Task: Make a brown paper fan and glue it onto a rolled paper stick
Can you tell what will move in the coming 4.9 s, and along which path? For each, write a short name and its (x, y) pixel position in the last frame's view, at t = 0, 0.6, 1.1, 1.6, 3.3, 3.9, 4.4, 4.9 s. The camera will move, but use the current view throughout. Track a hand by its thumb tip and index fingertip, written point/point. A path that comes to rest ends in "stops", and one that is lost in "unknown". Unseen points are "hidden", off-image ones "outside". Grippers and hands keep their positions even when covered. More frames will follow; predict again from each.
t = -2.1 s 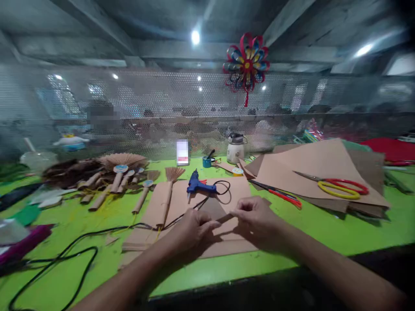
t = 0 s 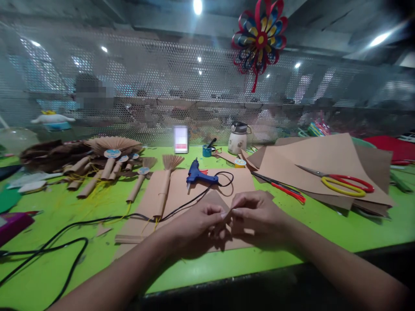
narrow rolled brown paper strip: (227, 216) (224, 221) (226, 215) (228, 222) (228, 226) stops
left hand: (233, 214)/(228, 228) (233, 219)/(230, 206) (227, 208)/(223, 193) (223, 225)/(222, 231) unknown
right hand: (234, 213)/(235, 215) (228, 216)/(229, 216) (228, 217)/(229, 218) (237, 224)/(238, 230) (236, 224)/(236, 229) (235, 226)/(237, 230) (237, 228)/(239, 232) (238, 228)/(241, 234)

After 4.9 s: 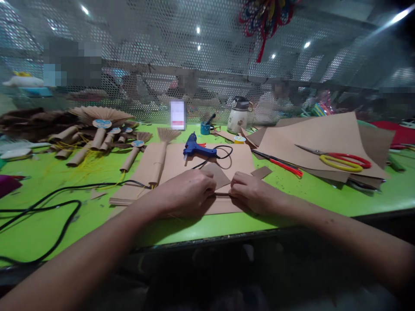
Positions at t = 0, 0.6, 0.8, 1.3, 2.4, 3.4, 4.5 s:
narrow rolled brown paper strip: (222, 194) (225, 192) (225, 192) (222, 190) (224, 194) (225, 194) (215, 165)
left hand: (212, 194)/(209, 201) (220, 192)/(217, 198) (219, 193)/(216, 198) (220, 193)/(218, 198) (214, 193)/(209, 198) (213, 196)/(208, 200) (217, 168)/(218, 177)
right hand: (234, 195)/(236, 200) (236, 193)/(236, 199) (235, 192)/(235, 198) (228, 194)/(227, 197) (237, 195)/(240, 199) (233, 202)/(238, 202) (217, 165)/(215, 165)

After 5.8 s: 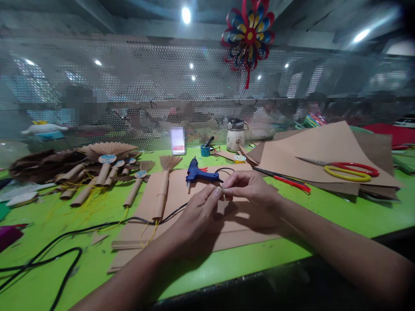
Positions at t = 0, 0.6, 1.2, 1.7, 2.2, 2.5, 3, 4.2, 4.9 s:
left hand: (221, 191)/(225, 202) (222, 193)/(226, 201) (224, 197)/(226, 203) (220, 193)/(219, 203) (223, 195)/(223, 204) (223, 194)/(226, 204) (224, 195)/(229, 204) (227, 196)/(227, 209) (223, 199)/(224, 212)
right hand: (225, 193)/(226, 192) (225, 190)/(229, 186) (226, 192)/(231, 188) (229, 192)/(227, 180) (221, 190)/(224, 196) (224, 189)/(224, 194) (224, 188)/(228, 194) (223, 189)/(226, 195) (228, 179)/(237, 186)

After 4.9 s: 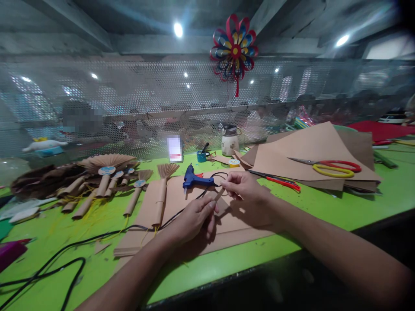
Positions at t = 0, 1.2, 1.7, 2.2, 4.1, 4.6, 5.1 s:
narrow rolled brown paper strip: (219, 194) (219, 191) (213, 198) (214, 196) (210, 203) hidden hidden
small brown paper square: hidden (220, 206) hidden hidden hidden (207, 204) (205, 212)
left hand: (217, 202)/(219, 215) (215, 201)/(215, 206) (217, 203)/(217, 211) (218, 201)/(221, 208) (208, 207)/(214, 207) (200, 200)/(207, 199) unknown
right hand: (220, 183)/(230, 189) (220, 182)/(228, 188) (214, 198)/(220, 192) (213, 198)/(220, 195) (218, 214)/(216, 212) (222, 226)/(219, 224) (219, 225)/(212, 223)

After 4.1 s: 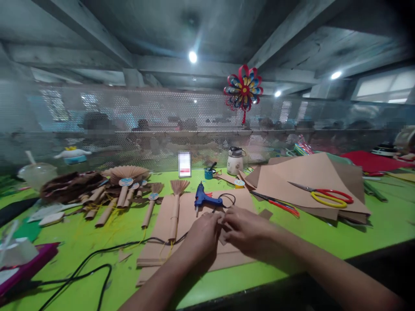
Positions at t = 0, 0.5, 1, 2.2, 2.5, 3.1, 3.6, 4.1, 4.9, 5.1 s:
small brown paper square: hidden (219, 222) (217, 230) (226, 235) (221, 219) (227, 229) (227, 228) (228, 225) (227, 236) (228, 235)
left hand: (220, 226)/(224, 226) (213, 218)/(219, 218) unknown
right hand: (229, 233)/(227, 231) (232, 245)/(229, 243) (230, 243)/(224, 241) unknown

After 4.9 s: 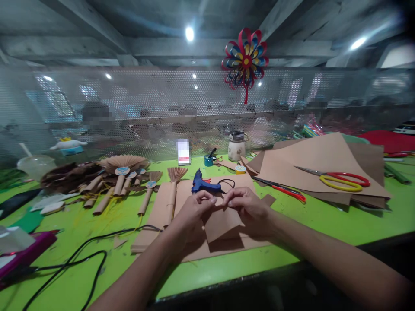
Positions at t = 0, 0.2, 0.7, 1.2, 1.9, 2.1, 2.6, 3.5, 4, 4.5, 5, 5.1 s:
left hand: (220, 199)/(218, 205) (222, 202)/(228, 212) (226, 206)/(227, 218) (226, 207)/(225, 219) (221, 203)/(217, 215) (220, 203)/(215, 215) (223, 205)/(219, 217) (224, 206)/(223, 216) (222, 206)/(218, 219) (220, 205)/(215, 218) (222, 203)/(220, 216) (220, 200)/(225, 213)
right hand: (229, 206)/(225, 205) (228, 206)/(225, 205) (229, 204)/(225, 202) (225, 207)/(223, 204) (229, 197)/(228, 196) (229, 192)/(227, 192) (222, 202)/(223, 204) (220, 203)/(223, 205) (223, 201)/(224, 204) (227, 192)/(229, 199) (221, 200)/(224, 204) (223, 197)/(225, 202)

